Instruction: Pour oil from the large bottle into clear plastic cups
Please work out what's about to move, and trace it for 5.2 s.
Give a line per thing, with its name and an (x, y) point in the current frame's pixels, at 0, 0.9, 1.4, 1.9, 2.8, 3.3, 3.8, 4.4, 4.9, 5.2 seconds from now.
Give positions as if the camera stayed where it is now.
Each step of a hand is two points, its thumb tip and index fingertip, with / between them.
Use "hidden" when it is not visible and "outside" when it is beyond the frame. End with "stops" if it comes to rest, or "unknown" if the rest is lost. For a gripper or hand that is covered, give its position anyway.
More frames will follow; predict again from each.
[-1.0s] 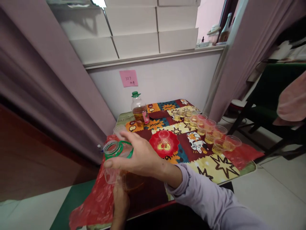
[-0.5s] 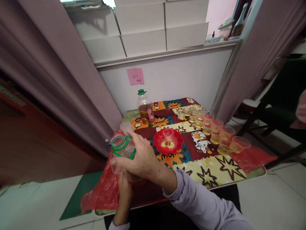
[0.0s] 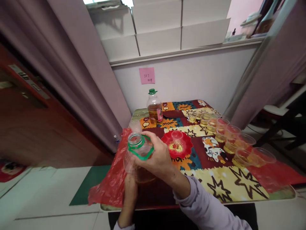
large open oil bottle with green handle: (141, 162) (159, 157) (156, 157) (142, 161) (147, 156) (149, 155) stops
right hand: (132, 156)/(139, 135) (172, 142)/(179, 128) (171, 141)/(177, 129) (162, 142)/(164, 133) (166, 141)/(167, 132) (170, 138)/(164, 137) stops

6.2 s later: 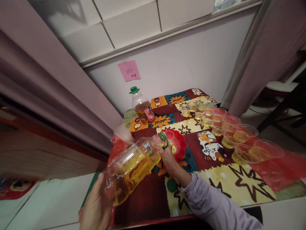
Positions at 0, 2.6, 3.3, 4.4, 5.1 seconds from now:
large open oil bottle with green handle: (134, 169) (138, 168) (129, 178) (136, 169) (133, 171)
left hand: (107, 172)/(113, 167) (115, 176)/(120, 170) (116, 184)/(122, 175) (118, 183)/(120, 175) (116, 183)/(118, 176)
right hand: (156, 146)/(153, 140) (151, 152)/(157, 135) (126, 199)/(144, 146) (164, 141)/(168, 133) (164, 135)/(166, 124)

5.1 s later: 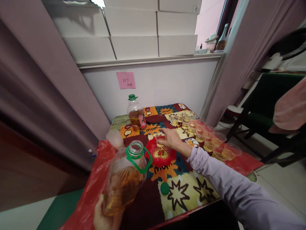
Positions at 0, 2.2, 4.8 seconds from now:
small clear plastic cup: (160, 140) (179, 131) (178, 129)
right hand: (158, 140)/(161, 131) (177, 130)/(181, 130) unknown

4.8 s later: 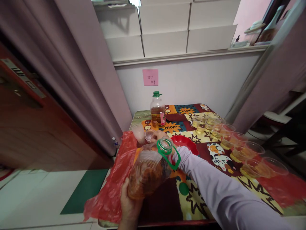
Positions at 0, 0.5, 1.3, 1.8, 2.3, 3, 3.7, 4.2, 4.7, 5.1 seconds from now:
large open oil bottle with green handle: (149, 171) (149, 170) (149, 170) (149, 170) (148, 167) (148, 167) (151, 168) (159, 166) (157, 165) (144, 167)
small clear plastic cup: hidden (151, 135) (150, 137) (171, 129) (183, 144) (183, 143) stops

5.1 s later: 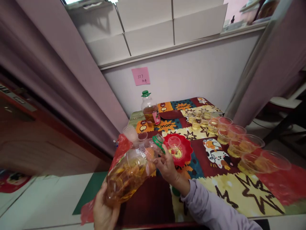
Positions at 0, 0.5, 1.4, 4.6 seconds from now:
large open oil bottle with green handle: (133, 172) (136, 171) (138, 168) (138, 164)
left hand: (108, 181)/(110, 174) (113, 177)/(114, 172) (116, 170)/(117, 165) unknown
right hand: (152, 160)/(157, 141) (160, 156)/(162, 144) (164, 148)/(162, 144) (166, 147)/(162, 142)

